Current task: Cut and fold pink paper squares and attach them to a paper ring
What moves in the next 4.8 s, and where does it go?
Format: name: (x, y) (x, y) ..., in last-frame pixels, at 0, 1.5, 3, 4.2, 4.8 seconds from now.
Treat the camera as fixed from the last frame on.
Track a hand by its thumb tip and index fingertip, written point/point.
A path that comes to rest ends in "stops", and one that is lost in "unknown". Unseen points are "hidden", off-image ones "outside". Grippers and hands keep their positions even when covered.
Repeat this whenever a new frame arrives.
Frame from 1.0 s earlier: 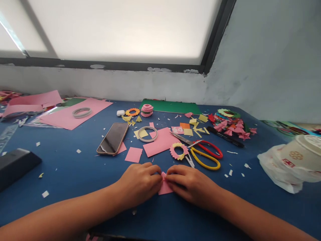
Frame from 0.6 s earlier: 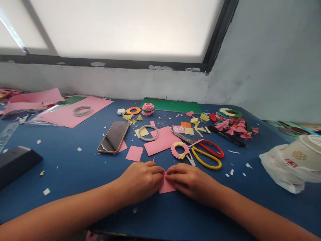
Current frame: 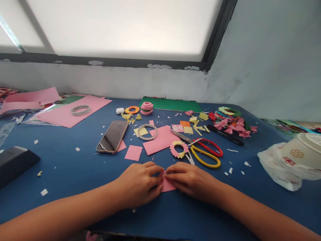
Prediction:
pink paper square folded into a triangle: (167, 183) (165, 178) (165, 178) (163, 174) (163, 176)
left hand: (162, 183)/(163, 183) (163, 184)/(160, 185) (154, 191)/(156, 193) (159, 178)/(158, 181) (160, 180)/(162, 177)
right hand: (171, 181)/(164, 181) (171, 184)/(171, 185) (172, 182)/(171, 181) (168, 175)/(171, 178) (169, 175)/(172, 172)

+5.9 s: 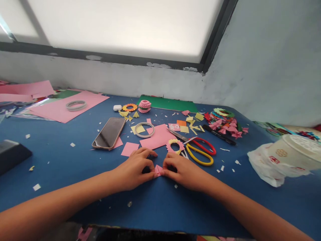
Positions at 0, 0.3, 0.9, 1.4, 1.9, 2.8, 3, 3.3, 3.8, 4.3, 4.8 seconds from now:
pink paper square folded into a triangle: (159, 171) (158, 171) (158, 173) (160, 176) (159, 174) (158, 166) (160, 167) (156, 178) stops
left hand: (158, 174)/(152, 177) (157, 175)/(155, 171) (150, 175)/(156, 178) (158, 182)/(157, 183) (160, 178)/(154, 175) (159, 172)/(159, 171) (155, 170)/(158, 170) (149, 177)/(153, 179) (150, 176)/(154, 178) (149, 175)/(154, 176) (145, 179)/(152, 181)
right hand: (162, 171)/(166, 174) (160, 170)/(167, 173) (169, 173)/(161, 175) (165, 177)/(162, 176) (161, 171)/(162, 172) (158, 170)/(158, 167) (161, 168)/(159, 170) (164, 179)/(158, 182) (161, 179)/(160, 178) (161, 180)/(159, 178) (163, 185)/(159, 184)

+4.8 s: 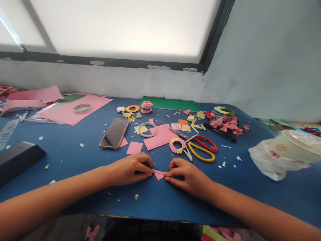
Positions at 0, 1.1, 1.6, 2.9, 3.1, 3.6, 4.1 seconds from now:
pink paper square folded into a triangle: (159, 175) (161, 165) (162, 160) (171, 172) (171, 154) (169, 155) (168, 156)
left hand: (150, 174)/(156, 176) (163, 168)/(161, 167) (165, 164)/(162, 164) (170, 172)/(173, 169) (170, 152)/(170, 153) (168, 154)/(171, 154) (169, 156)/(170, 158)
right hand: (167, 179)/(164, 179) (163, 167)/(164, 169) (167, 163)/(166, 164) (169, 168)/(175, 166) (171, 165)/(169, 161) (170, 159)/(168, 163) (171, 159)/(169, 165)

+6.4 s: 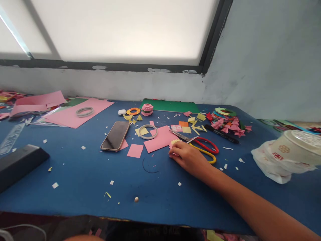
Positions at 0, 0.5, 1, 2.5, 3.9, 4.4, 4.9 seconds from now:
flat pink paper square: (135, 151) (135, 150) (134, 150) (146, 158) (159, 155) (155, 164) (154, 173)
scissors with red and yellow handles: (194, 143) (194, 143) (194, 143) (194, 143) (194, 143) (193, 145) (195, 136)
right hand: (170, 156)/(169, 156) (165, 158)/(164, 157) (166, 158)/(164, 158) (164, 163)/(161, 152) (167, 156)/(168, 160) (200, 150)/(204, 149) (199, 142)/(203, 136)

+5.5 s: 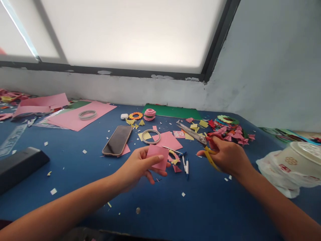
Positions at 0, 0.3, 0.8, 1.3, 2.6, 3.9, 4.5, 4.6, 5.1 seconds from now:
flat pink paper square: (157, 157) (156, 159) (156, 165) stops
scissors with red and yellow handles: (203, 140) (202, 154) (198, 157) (198, 158) (199, 159) stops
left hand: (165, 156)/(165, 158) (162, 157)/(165, 163) (160, 164)/(169, 163) (160, 164)/(169, 165) (160, 166)/(168, 167) (159, 168)/(166, 168) (161, 166)/(169, 167) stops
right hand: (197, 149)/(211, 149) (195, 167)/(211, 157) (193, 162)/(208, 155) (194, 160)/(208, 155) (194, 161)/(209, 155) (195, 159)/(209, 156) (196, 160)/(209, 156) (196, 160)/(209, 156) (196, 160)/(207, 153)

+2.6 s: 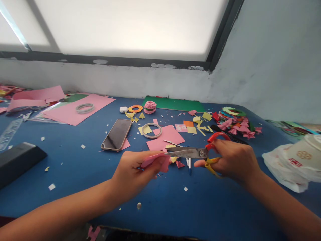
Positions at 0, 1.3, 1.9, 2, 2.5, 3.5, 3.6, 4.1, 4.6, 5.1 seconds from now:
right hand: (198, 156)/(213, 149) (199, 154)/(213, 150) (199, 155)/(213, 150) (199, 154)/(213, 150) (199, 155)/(211, 147) (198, 156)/(209, 145) (197, 157)/(209, 145) (195, 161)/(210, 148) (195, 160)/(206, 148) (195, 161)/(207, 152)

